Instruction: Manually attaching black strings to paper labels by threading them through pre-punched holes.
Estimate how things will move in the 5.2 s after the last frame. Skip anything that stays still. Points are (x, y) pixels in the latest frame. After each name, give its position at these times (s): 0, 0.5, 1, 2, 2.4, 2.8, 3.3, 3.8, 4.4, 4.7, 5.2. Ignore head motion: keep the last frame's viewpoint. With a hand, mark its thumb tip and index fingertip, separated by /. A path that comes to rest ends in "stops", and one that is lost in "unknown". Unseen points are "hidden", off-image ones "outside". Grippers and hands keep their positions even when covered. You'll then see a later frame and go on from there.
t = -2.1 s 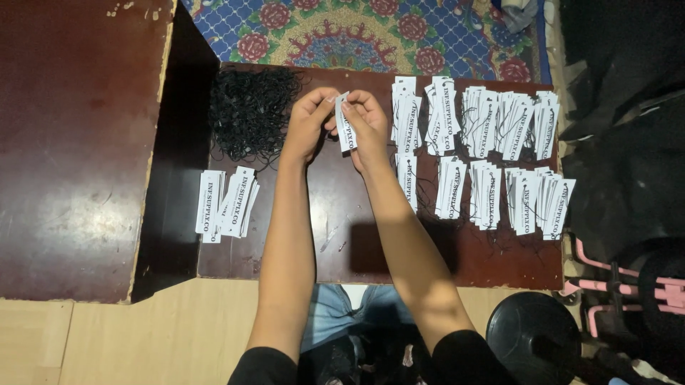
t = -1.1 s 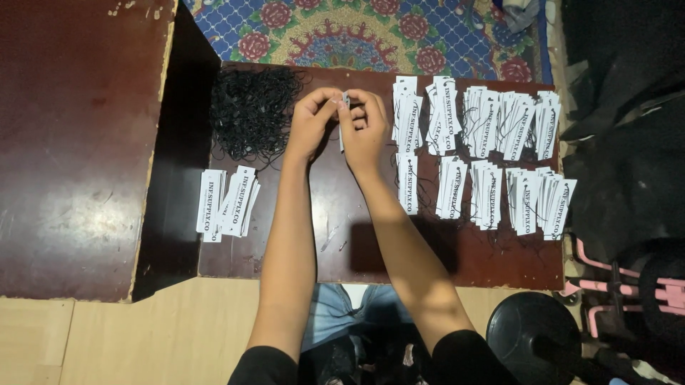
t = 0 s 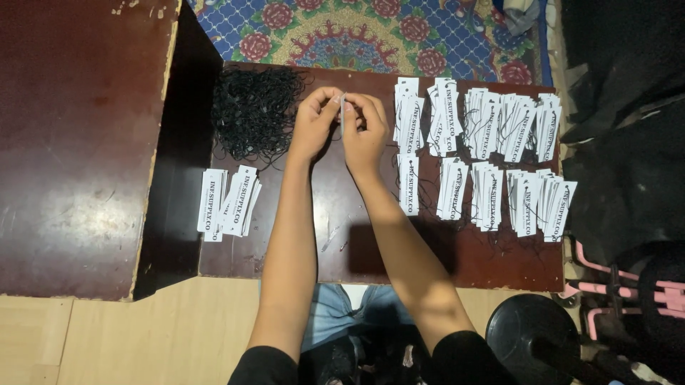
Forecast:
white printed paper label: (342, 118) (341, 126) (333, 115) (320, 104) (325, 102) (320, 100) (324, 100) (328, 102) (332, 101) (329, 100) (325, 101)
left hand: (339, 96)/(346, 96) (342, 95)/(348, 96) (328, 85)/(330, 90) (307, 80)/(311, 78) (310, 80)/(314, 79) (303, 80)/(308, 80) (311, 82)/(317, 83) (314, 83)/(319, 83) (321, 82)/(325, 81) (327, 86)/(325, 79) (323, 85)/(316, 75)
right hand: (350, 102)/(346, 97) (353, 104)/(350, 103) (352, 105)/(348, 110) (326, 116)/(329, 115) (323, 121)/(332, 115) (325, 115)/(332, 117) (325, 116)/(335, 133) (326, 124)/(335, 131) (330, 129)/(334, 134) (329, 130)/(334, 133) (327, 121)/(333, 116)

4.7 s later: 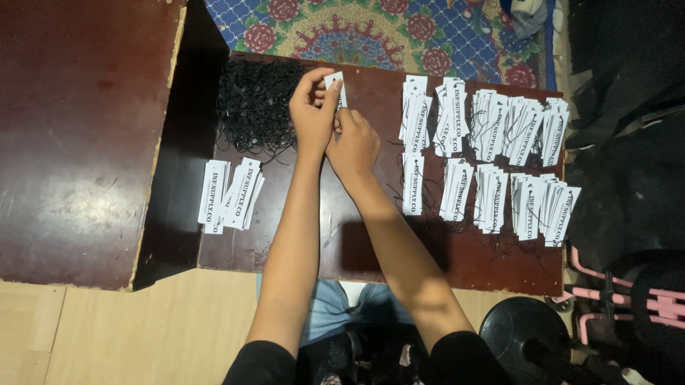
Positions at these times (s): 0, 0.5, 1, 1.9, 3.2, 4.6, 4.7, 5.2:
white printed paper label: (337, 96) (333, 97) (343, 94) (473, 95) (457, 119) stops
black string loop: hidden hidden hidden hidden (319, 118) (352, 104) (352, 103) (362, 109)
left hand: (337, 82)/(335, 74) (333, 81)/(326, 71) (314, 76)/(322, 64) (323, 76)/(334, 70) (270, 81)/(307, 87) (355, 90)/(364, 103) (352, 89)/(363, 98) (356, 93)/(356, 118)
right hand: (336, 127)/(340, 130) (335, 117)/(341, 112) (339, 111)/(345, 108) (460, 109)/(467, 112) (327, 119)/(326, 124) (356, 111)/(351, 108) (355, 112)/(351, 108) (370, 111)/(365, 103)

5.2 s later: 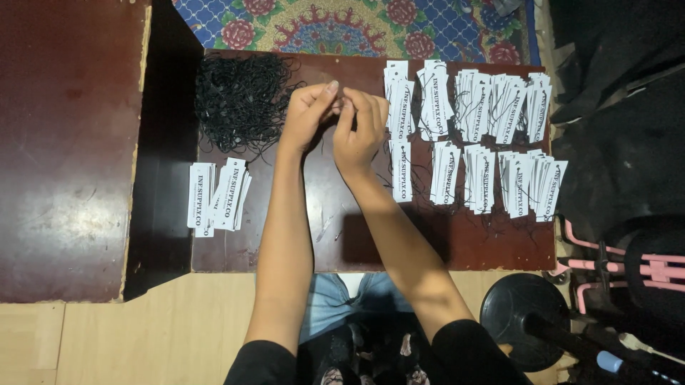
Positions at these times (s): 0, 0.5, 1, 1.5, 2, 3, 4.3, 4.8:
left hand: (335, 82)/(337, 108) (303, 72)/(304, 91) (301, 71)/(299, 58) (291, 69)/(288, 60) (272, 68)/(272, 60) (344, 98)/(352, 85) (354, 103)/(358, 96) (353, 99)/(354, 95)
right hand: (349, 98)/(343, 91) (356, 99)/(349, 92) (359, 99)/(353, 91) (353, 104)/(344, 97) (356, 102)/(353, 96) (355, 90)/(363, 89) (352, 84)/(357, 101) (350, 87)/(356, 101)

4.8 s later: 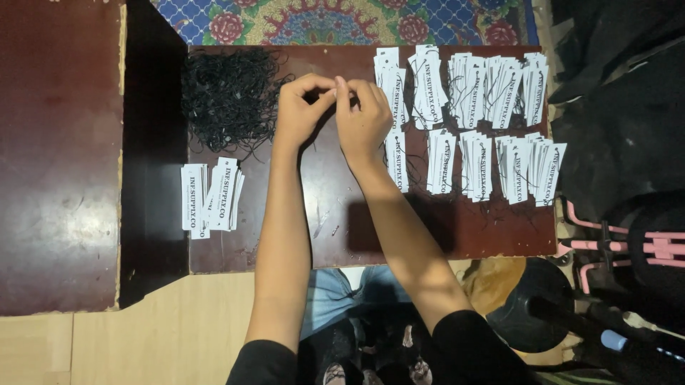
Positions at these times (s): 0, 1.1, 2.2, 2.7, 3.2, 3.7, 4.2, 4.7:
white printed paper label: (221, 190) (221, 190) (229, 189) (275, 140) (344, 108) stops
left hand: (341, 91)/(342, 87) (318, 77)/(323, 77) (312, 75)/(314, 74) (319, 81)/(318, 75) (331, 86)/(337, 83) (337, 94)/(343, 88) stops
right hand: (337, 78)/(344, 93) (228, 164)/(229, 154) (228, 180)/(234, 154) (276, 119)/(269, 101) (343, 97)/(344, 84) (337, 97)/(343, 82) (340, 95)/(336, 83) (345, 95)/(342, 80)

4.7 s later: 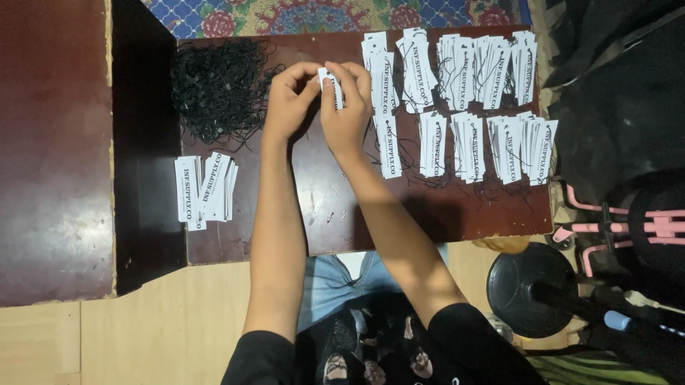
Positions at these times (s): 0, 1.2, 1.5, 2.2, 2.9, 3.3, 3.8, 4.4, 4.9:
white printed paper label: (333, 90) (331, 87) (319, 74) (315, 79) (320, 77) (354, 56) (427, 62) (417, 68) (417, 68)
left hand: (322, 75)/(328, 74) (316, 71)/(321, 75) (304, 63)/(308, 66) (298, 58)/(301, 56) (295, 57)/(303, 58) (309, 60)/(317, 63) (309, 58)/(317, 59) (236, 58)/(245, 52) (222, 63)/(231, 56)
right hand: (332, 80)/(328, 65) (330, 78)/(323, 74) (313, 92)/(304, 89) (307, 90)/(319, 81) (317, 85)/(327, 74) (348, 66)/(361, 56) (424, 67)/(434, 63) (306, 103)/(300, 86) (285, 110)/(277, 98)

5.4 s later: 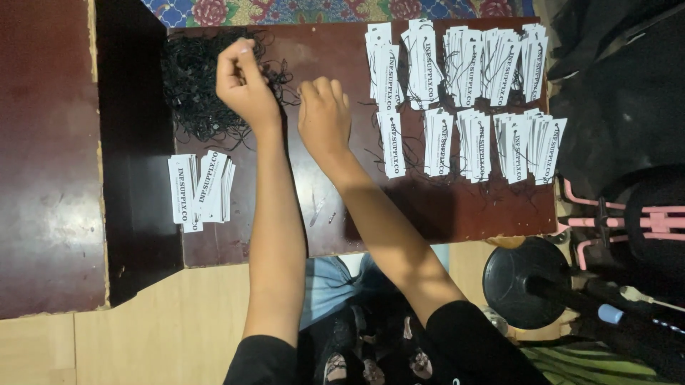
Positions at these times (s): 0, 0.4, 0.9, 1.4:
black string loop: (293, 98) (307, 99) (303, 96) (297, 86)
left hand: (242, 49)/(254, 47) (293, 47)/(304, 59) (288, 47)/(301, 59) (279, 46)/(293, 55)
right hand: (306, 97)/(302, 94) (323, 100)/(316, 88) (307, 99)/(308, 94) (302, 104)/(295, 91)

